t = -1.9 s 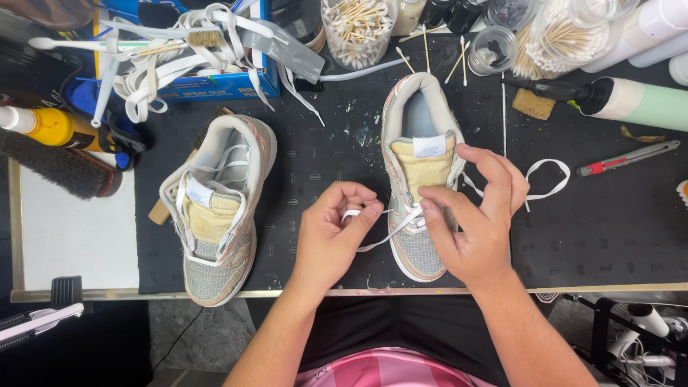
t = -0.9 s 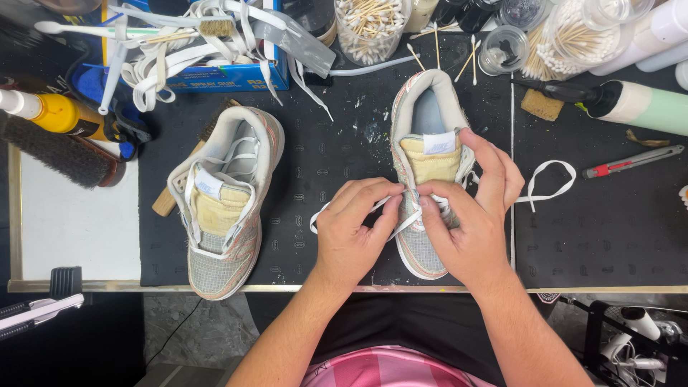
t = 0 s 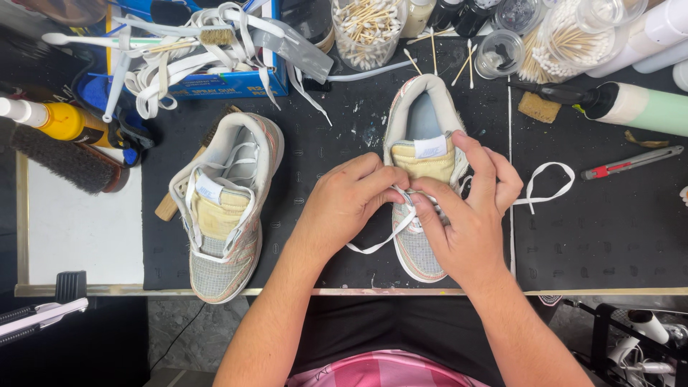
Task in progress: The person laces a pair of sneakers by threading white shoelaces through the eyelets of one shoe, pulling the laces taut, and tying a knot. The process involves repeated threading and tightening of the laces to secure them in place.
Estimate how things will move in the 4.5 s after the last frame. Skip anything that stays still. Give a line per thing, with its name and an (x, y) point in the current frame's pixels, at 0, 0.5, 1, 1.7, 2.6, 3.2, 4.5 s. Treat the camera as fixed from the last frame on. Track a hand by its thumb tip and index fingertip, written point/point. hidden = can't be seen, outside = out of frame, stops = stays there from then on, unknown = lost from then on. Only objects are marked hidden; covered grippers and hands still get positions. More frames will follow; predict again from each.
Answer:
white shoelace: (410, 216) (428, 203) (425, 202) (434, 207) (428, 206) stops
left hand: (404, 198)/(404, 179) (400, 197)/(407, 184) (395, 190)/(404, 182) (407, 216)/(422, 202) (401, 210)/(408, 193) (401, 197)/(397, 197) (395, 198)/(391, 197)
right hand: (414, 198)/(416, 187) (523, 174)/(522, 177) outside (460, 219)/(471, 189) (447, 179)/(459, 171) (456, 168)/(473, 168) (474, 177)/(484, 174)

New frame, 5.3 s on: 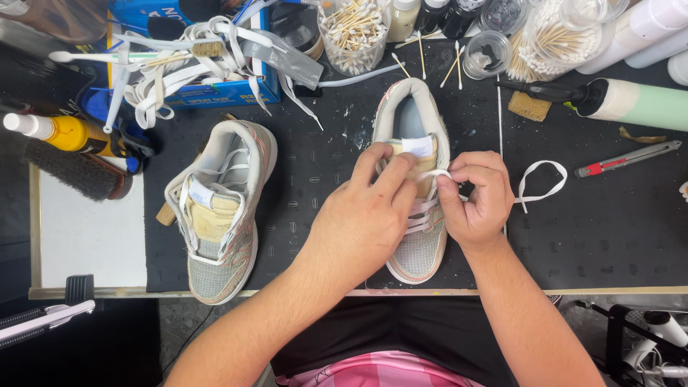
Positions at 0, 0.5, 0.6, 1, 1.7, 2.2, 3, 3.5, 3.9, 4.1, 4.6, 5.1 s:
white shoelace: (423, 205) (417, 208) (412, 209) (409, 206) (421, 208) (425, 209) (424, 208) (408, 209) (437, 205) (436, 204) (434, 206) (431, 210)
left hand: (398, 209)/(403, 184) (401, 208)/(401, 185) (397, 209)/(394, 194) (391, 199)/(388, 189) (435, 161)/(425, 127) (433, 150)/(431, 150) (224, 182)/(242, 205) (283, 180)/(256, 157) (429, 198)/(433, 185) stops
right hand: (438, 174)/(457, 173) (436, 173)/(456, 174) (438, 174)/(456, 177) (458, 173)/(471, 177) (460, 176)/(472, 178) (468, 172)/(482, 172) (526, 199)/(525, 188) (522, 205)/(526, 199) (463, 195)/(461, 187) (453, 192)/(459, 183) (445, 197)/(462, 194) (446, 198)/(436, 177)

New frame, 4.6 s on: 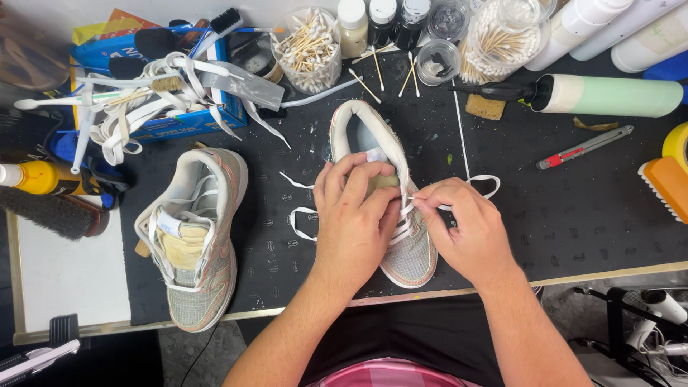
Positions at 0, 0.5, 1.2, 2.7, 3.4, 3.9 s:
white shoelace: (405, 213) (403, 218) (387, 208) stops
left hand: (396, 207)/(396, 195) (396, 204)/(398, 194) outside (388, 178)/(379, 173) (377, 160)/(375, 149) (372, 159)/(379, 157)
right hand: (416, 203)/(430, 200) (416, 205)/(404, 184) (423, 200)/(400, 183) (409, 202)/(411, 197) (383, 244)/(400, 192) (392, 237)/(404, 193)

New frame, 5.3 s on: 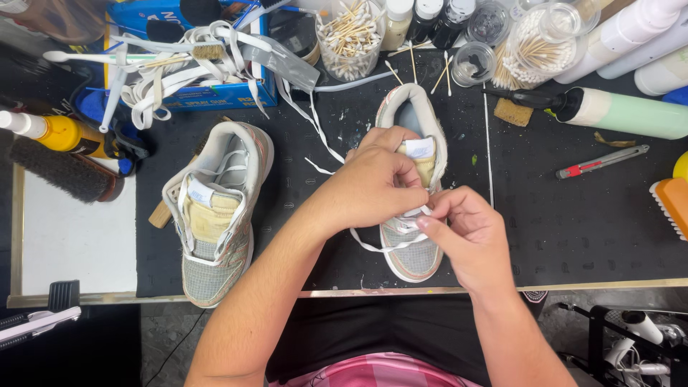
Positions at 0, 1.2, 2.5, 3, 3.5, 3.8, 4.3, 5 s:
white shoelace: (409, 220) (420, 212) (413, 211) (405, 212) (406, 213) stops
left hand: (420, 202)/(409, 199) (416, 208)/(405, 200) (323, 191)/(314, 197) (332, 246)/(329, 235) (353, 202)/(348, 194) (374, 211)/(367, 205) (388, 204)/(361, 193) (398, 198)/(406, 166)
right hand: (420, 223)/(430, 213) (535, 193)/(552, 176) (429, 204)/(429, 193) (411, 204)/(419, 195) (414, 199)/(411, 187) stops

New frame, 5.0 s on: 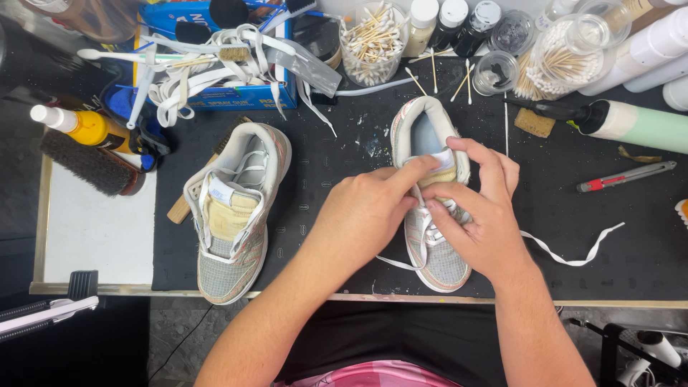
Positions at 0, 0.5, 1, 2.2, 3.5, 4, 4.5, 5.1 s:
white shoelace: (424, 223) (430, 224) (434, 213) (431, 212) (447, 213) (445, 216) (434, 214) (435, 215)
left hand: (414, 203)/(424, 171) (412, 201)/(412, 182) (403, 195)/(405, 183) (409, 195)/(411, 190) (435, 213)/(434, 198) (438, 206)/(434, 199) (434, 164)/(441, 143) (434, 173)/(439, 160)
right hand: (430, 207)/(427, 192) (430, 203)/(426, 193) outside/(679, 142) (463, 194)/(468, 189) (468, 179)/(475, 174) (459, 183)/(464, 177) (487, 184)/(489, 183) (492, 183)/(500, 178)

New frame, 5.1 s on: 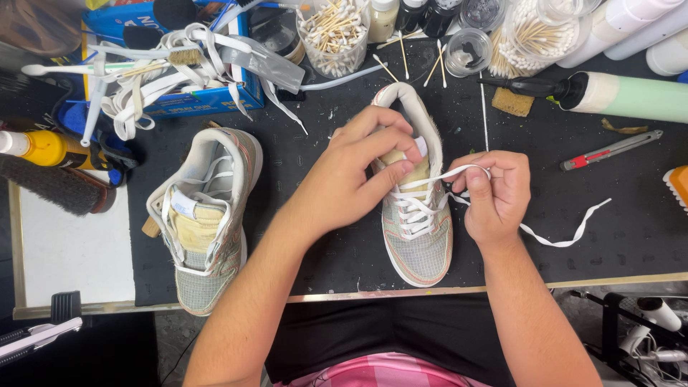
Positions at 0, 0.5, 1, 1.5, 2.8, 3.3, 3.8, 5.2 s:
white shoelace: (416, 206) (417, 205) (417, 206) (416, 203) (412, 204) (413, 204) (443, 207) (411, 205)
left hand: (403, 168)/(407, 153) (397, 216)/(402, 197) (399, 214)/(397, 196) (390, 212)/(394, 195) (387, 183)/(396, 163) (391, 175)/(392, 148) (445, 203)/(447, 170) (365, 207)/(362, 183)
right hand: (472, 170)/(480, 163) (454, 178)/(470, 163) (431, 201)/(456, 192) (410, 207)/(417, 196) (426, 200)/(440, 199) (429, 193)/(447, 185) (540, 190)/(546, 183) (567, 192)/(574, 193)

